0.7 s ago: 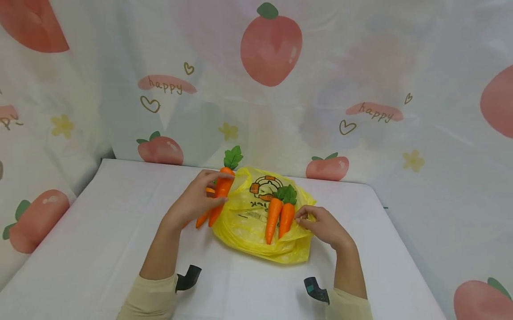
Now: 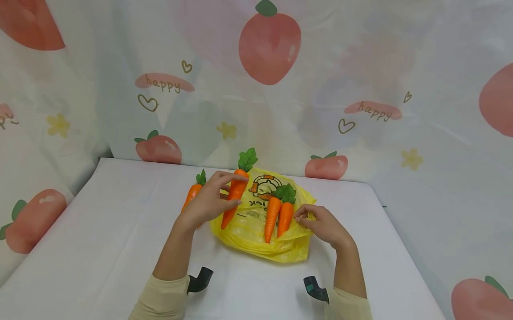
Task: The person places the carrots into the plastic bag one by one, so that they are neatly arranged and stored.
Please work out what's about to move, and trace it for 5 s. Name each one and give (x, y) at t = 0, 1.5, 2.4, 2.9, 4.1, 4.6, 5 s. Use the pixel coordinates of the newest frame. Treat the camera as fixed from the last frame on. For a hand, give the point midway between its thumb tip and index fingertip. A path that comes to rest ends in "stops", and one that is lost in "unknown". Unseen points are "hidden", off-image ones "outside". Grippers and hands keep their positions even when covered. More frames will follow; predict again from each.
orange toy carrot with broad green leaves: (235, 196) (272, 210) (259, 211) (258, 214) stops
left hand: (254, 192) (286, 209) (276, 206) stops

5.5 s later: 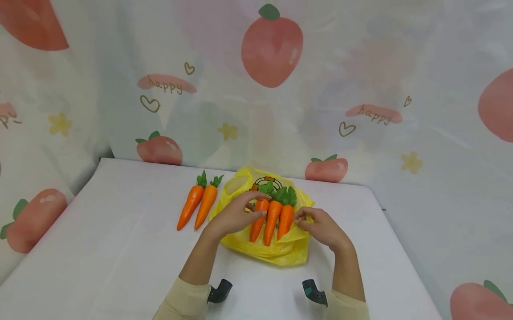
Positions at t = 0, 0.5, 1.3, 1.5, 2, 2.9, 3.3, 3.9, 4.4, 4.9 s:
left hand: (277, 206) (266, 201) (240, 194) (227, 192) (211, 188) (199, 189) (201, 191) (207, 199) (206, 202) (204, 198)

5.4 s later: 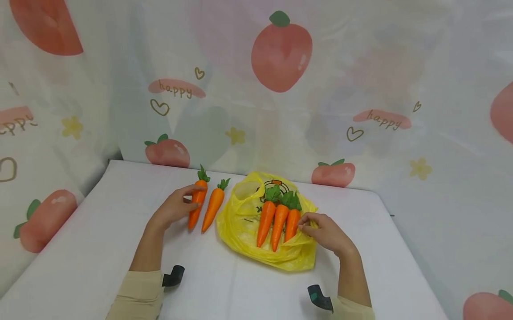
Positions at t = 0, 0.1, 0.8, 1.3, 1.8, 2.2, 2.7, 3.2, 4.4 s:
deep orange toy carrot with pointed leaves: (196, 204) (198, 203) (202, 199) (210, 196) (219, 194) (227, 195) (244, 195) (257, 197) (282, 211)
left hand: (212, 197) (213, 196) (217, 193) (225, 191) (232, 189) (239, 190) (256, 191) (269, 193) (295, 209)

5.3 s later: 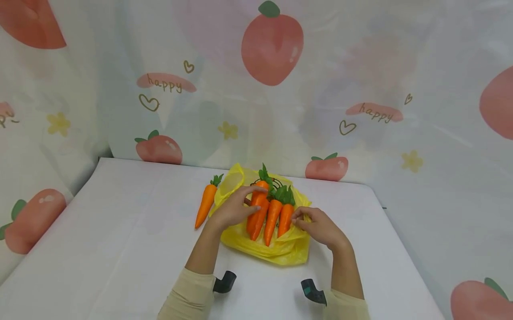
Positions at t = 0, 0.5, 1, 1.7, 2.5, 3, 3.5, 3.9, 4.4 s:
deep orange toy carrot with pointed leaves: (257, 204) (253, 203) (250, 206) (248, 207) stops
left hand: (273, 200) (269, 200) (265, 202) (263, 203) stops

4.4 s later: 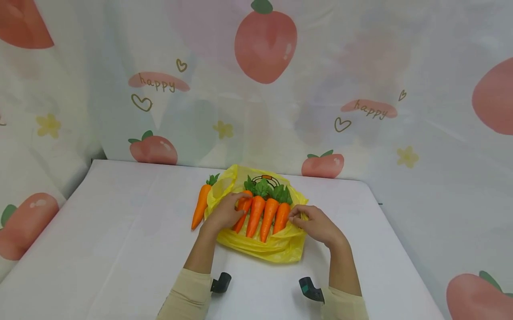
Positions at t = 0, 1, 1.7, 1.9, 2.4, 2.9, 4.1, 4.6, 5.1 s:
left hand: (258, 205) (258, 202) (265, 199) (265, 198) (266, 196) (264, 193) (227, 183) (217, 185) (216, 190)

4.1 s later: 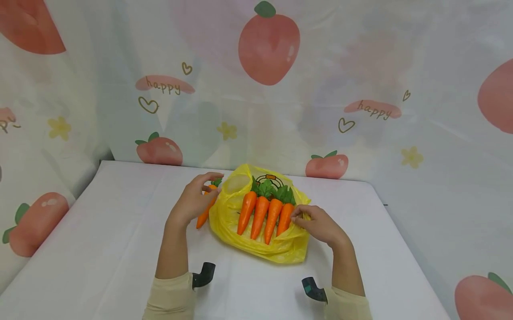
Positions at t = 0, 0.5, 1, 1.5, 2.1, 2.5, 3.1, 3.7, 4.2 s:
light orange toy carrot with green leaves: (206, 206) (206, 206) (206, 206) (206, 206) (207, 204) (206, 203) (203, 199) (203, 192) (208, 188)
left hand: (232, 183) (221, 185) (220, 190) (219, 194) (222, 198) (221, 199) (218, 190) (218, 184) (222, 181)

